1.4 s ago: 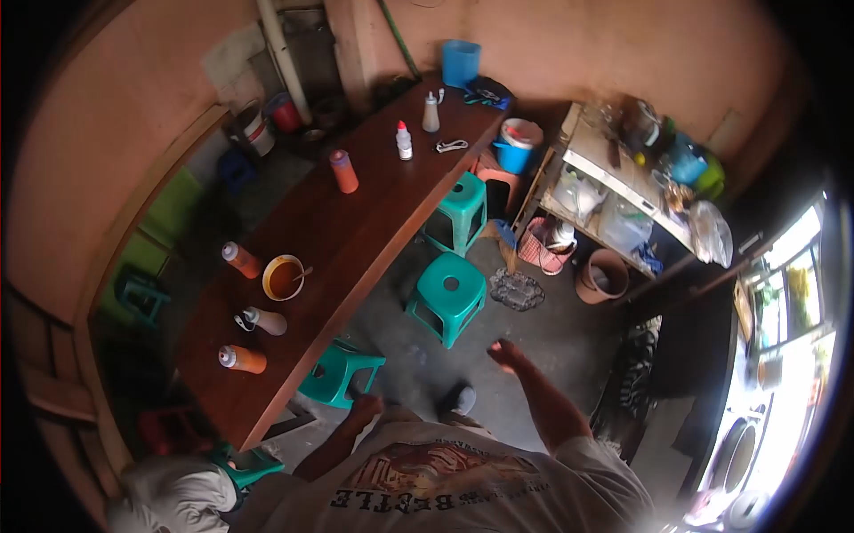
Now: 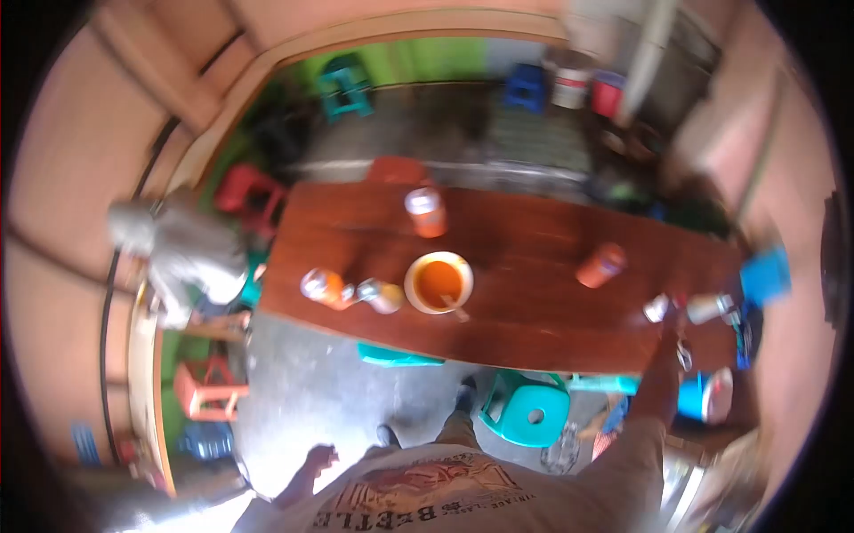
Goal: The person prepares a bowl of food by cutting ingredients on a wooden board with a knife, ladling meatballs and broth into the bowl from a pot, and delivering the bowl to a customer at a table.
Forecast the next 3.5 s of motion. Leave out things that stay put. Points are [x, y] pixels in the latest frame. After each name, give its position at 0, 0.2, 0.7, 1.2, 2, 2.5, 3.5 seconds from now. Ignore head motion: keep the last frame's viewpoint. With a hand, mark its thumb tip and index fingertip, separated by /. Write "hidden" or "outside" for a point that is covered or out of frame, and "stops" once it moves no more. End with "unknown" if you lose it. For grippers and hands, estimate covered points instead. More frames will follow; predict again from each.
small white bottle with red cap: [660, 308] [648, 321] [301, 408] [128, 361] [133, 311] [117, 334] hidden
left hand: [334, 448]/[338, 451] [332, 458]/[334, 460] [293, 467]/[295, 463] [271, 502]/[274, 501] [229, 456]/[238, 454] [246, 448]/[258, 446] [323, 527]/[322, 516]
right hand: [675, 289]/[667, 291] [652, 311]/[660, 306] [309, 404]/[314, 393] [130, 354]/[129, 347] [133, 308]/[133, 300] [159, 386]/[161, 383] [272, 524]/[274, 517]

